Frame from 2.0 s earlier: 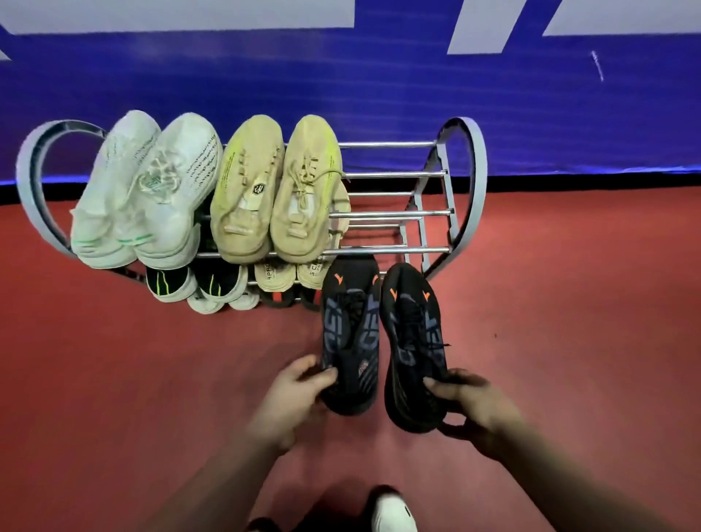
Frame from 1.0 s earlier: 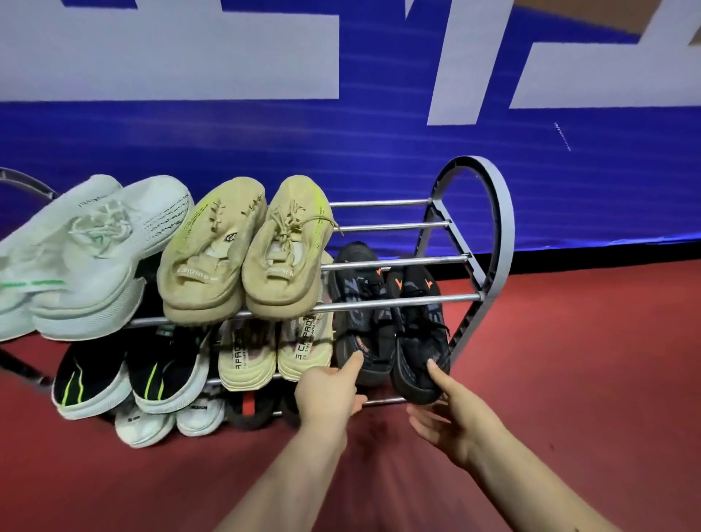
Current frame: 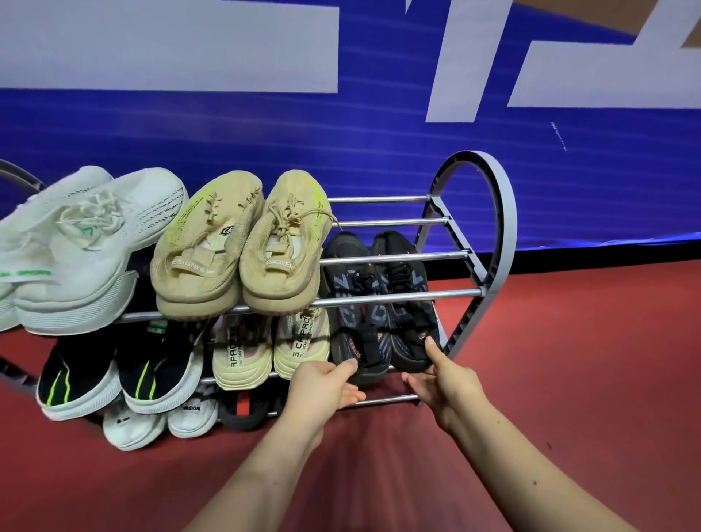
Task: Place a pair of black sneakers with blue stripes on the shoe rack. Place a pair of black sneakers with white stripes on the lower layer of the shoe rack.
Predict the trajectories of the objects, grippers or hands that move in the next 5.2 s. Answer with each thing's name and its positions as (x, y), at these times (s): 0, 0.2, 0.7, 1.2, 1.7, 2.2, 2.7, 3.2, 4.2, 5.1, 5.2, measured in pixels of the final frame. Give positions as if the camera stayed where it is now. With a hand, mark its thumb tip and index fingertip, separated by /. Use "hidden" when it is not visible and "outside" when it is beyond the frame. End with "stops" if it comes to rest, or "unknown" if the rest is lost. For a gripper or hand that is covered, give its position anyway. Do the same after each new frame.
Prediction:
left hand: (355, 359)/(356, 379) (358, 351)/(352, 371) (360, 351)/(356, 371) (269, 435)/(264, 463) unknown
right hand: (420, 337)/(414, 360) (422, 338)/(418, 369) (428, 339)/(429, 362) (408, 432)/(411, 446) unknown

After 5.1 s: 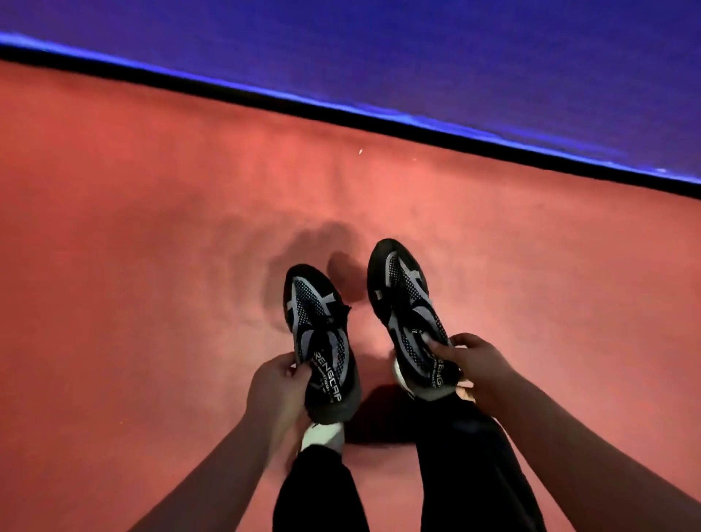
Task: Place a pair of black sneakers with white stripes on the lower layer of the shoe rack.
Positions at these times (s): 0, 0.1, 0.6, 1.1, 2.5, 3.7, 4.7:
black sneaker with white stripes: (320, 340) (327, 341) outside hidden outside outside outside
black sneaker with white stripes: (410, 316) (430, 328) outside hidden outside outside outside
left hand: (309, 362)/(318, 362) (315, 366)/(324, 358) outside unknown
right hand: (423, 343)/(441, 347) (446, 361)/(463, 367) unknown

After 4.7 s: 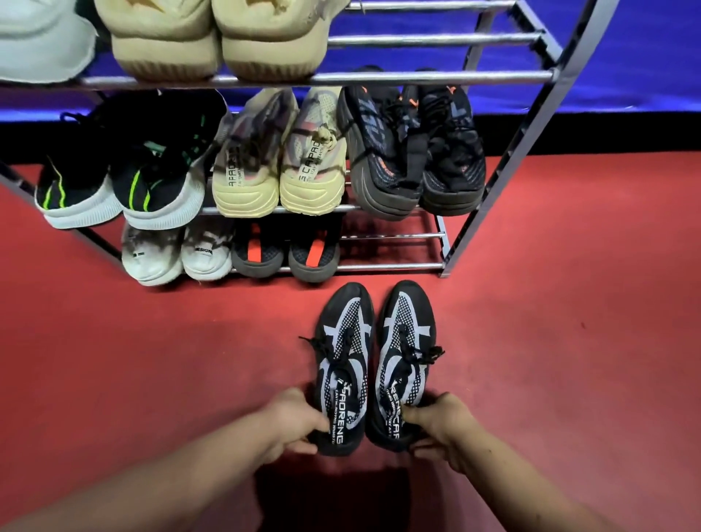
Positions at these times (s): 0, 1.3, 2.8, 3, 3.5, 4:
black sneaker with white stripes: (403, 362) (419, 259) (424, 242) (428, 239) (420, 244) (421, 243)
black sneaker with white stripes: (343, 365) (369, 261) (380, 255) (377, 248) (368, 244) (377, 241)
left hand: (331, 427)/(332, 414) (360, 261)/(349, 277) (370, 275)/(377, 276) (366, 262)/(374, 268) (363, 258)/(364, 266) (381, 238)/(373, 253)
right hand: (391, 412)/(398, 411) (426, 271)/(437, 279) (429, 251)/(440, 256) (428, 241)/(434, 253) (428, 251)/(429, 260) (425, 255)/(426, 260)

